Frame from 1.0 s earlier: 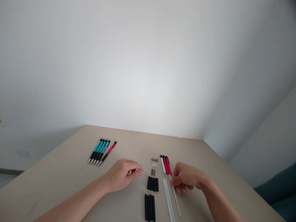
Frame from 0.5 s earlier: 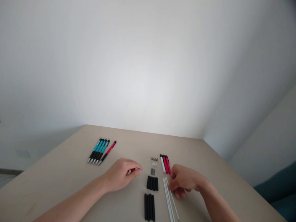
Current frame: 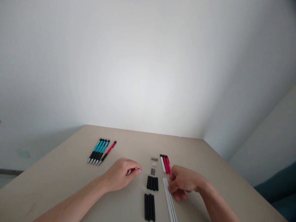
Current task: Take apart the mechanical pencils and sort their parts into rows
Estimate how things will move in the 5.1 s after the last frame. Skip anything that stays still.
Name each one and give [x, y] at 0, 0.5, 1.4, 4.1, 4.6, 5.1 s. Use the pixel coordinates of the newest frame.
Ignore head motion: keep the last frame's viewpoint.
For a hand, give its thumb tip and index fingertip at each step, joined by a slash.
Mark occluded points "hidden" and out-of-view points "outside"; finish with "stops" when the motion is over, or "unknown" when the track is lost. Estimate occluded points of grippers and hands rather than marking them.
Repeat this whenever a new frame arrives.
pink pen barrel with black clip: [132, 170] [132, 169] [169, 143] outside stops
left hand: [140, 170]/[142, 174] [133, 175]/[145, 164] [135, 159]/[137, 151] [133, 210]/[130, 204] [138, 208]/[137, 206] [140, 204]/[142, 206]
right hand: [173, 192]/[176, 195] [168, 181]/[170, 187] [170, 146]/[170, 149] unknown

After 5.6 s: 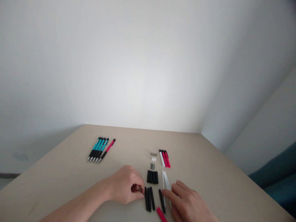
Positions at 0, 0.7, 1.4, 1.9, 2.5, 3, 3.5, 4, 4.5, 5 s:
pink pen barrel with black clip: [162, 215] [162, 215] [162, 215] hidden hidden [141, 153] [137, 148] [137, 148] [139, 151] [139, 151]
small white plastic cam: hidden hidden hidden hidden hidden [168, 141] [166, 141] [171, 142] [164, 145] [160, 148]
left hand: [142, 197]/[143, 198] [142, 198]/[144, 198] [143, 197]/[146, 197] [146, 197]/[147, 196] [140, 216]/[133, 215] [140, 157]/[137, 164] [138, 150]/[133, 157] [137, 150]/[134, 158] [139, 153]/[134, 162] [139, 154]/[134, 163]
right hand: [176, 202]/[168, 202] [173, 203]/[171, 209] [170, 203]/[169, 214] unknown

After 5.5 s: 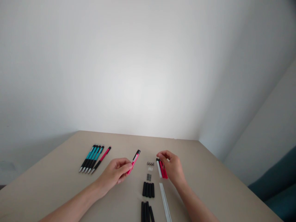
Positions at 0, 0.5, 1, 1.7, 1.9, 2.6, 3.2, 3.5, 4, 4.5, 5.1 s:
pink pen barrel with black clip: [134, 162] [134, 161] [134, 162] [136, 174] [137, 190] [137, 189] [139, 180] [162, 149] [171, 158] [172, 168] [169, 169]
small white plastic cam: [157, 156] [154, 165] [153, 169] stops
left hand: [134, 164]/[129, 173] [135, 164]/[130, 172] [135, 164]/[131, 173] [136, 177]/[132, 185] [137, 194]/[134, 198] [137, 193]/[134, 198] [138, 186]/[135, 188] [136, 171]/[133, 176] stops
right hand: [159, 153]/[158, 156] [157, 167]/[153, 165] [157, 170]/[152, 165] [156, 203]/[154, 202] [157, 219]/[155, 215] [155, 210]/[154, 209] [142, 176]/[146, 181] [167, 150]/[165, 152] [170, 150]/[171, 157] [169, 159]/[171, 164] [169, 160]/[170, 165]

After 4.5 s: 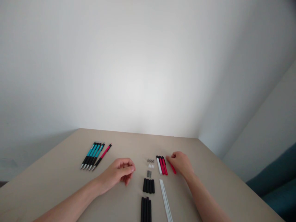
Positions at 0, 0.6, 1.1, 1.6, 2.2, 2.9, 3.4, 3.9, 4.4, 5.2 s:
pink pen with black grip: [102, 157] [102, 157] [102, 157] [104, 157] [107, 157] [134, 166] [142, 161] stops
left hand: [136, 168]/[133, 173] [136, 169]/[133, 174] [136, 169]/[133, 173] [110, 153]/[109, 147] [104, 159]/[109, 155] [130, 166]/[139, 166] [131, 165]/[131, 166] [128, 159]/[124, 168] [128, 157]/[121, 172] [129, 157]/[125, 170]
right hand: [169, 157]/[171, 161] [169, 157]/[170, 162] [169, 158]/[170, 164] [171, 160]/[171, 165] [171, 155]/[171, 162] [145, 168]/[142, 160] [155, 154]/[157, 167] [153, 156]/[155, 169] [153, 159]/[153, 167] [152, 159]/[149, 161]

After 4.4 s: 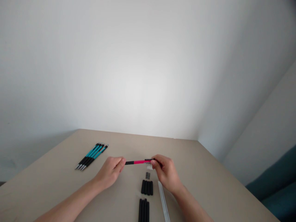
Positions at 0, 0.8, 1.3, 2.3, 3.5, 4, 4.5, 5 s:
left hand: [126, 158]/[119, 174] [128, 158]/[124, 171] [129, 160]/[126, 169] [129, 160]/[126, 169] [128, 159]/[126, 171] [129, 160]/[126, 168] stops
right hand: [152, 160]/[152, 168] [150, 160]/[148, 162] [150, 161]/[148, 163] [149, 162]/[147, 165] stops

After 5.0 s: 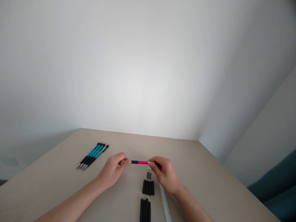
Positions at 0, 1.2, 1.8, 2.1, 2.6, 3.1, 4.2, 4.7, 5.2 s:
pink pen with black grip: [142, 162] [145, 161] [147, 156] [136, 172] [129, 194] [128, 187] [124, 182] stops
silver cone tip: hidden [126, 159] [129, 162] [134, 162] [142, 160] [150, 159] [157, 161] stops
left hand: [130, 160]/[127, 168] [129, 159]/[128, 162] [134, 165]/[133, 169] [135, 163]/[134, 169] [140, 181]/[135, 191] [138, 163]/[139, 175] [135, 159]/[135, 169] stops
right hand: [150, 163]/[147, 165] [151, 161]/[150, 169] [152, 159]/[150, 166] [143, 170]/[143, 180] [133, 193]/[131, 180] [152, 160]/[150, 162] [158, 159]/[155, 161] stops

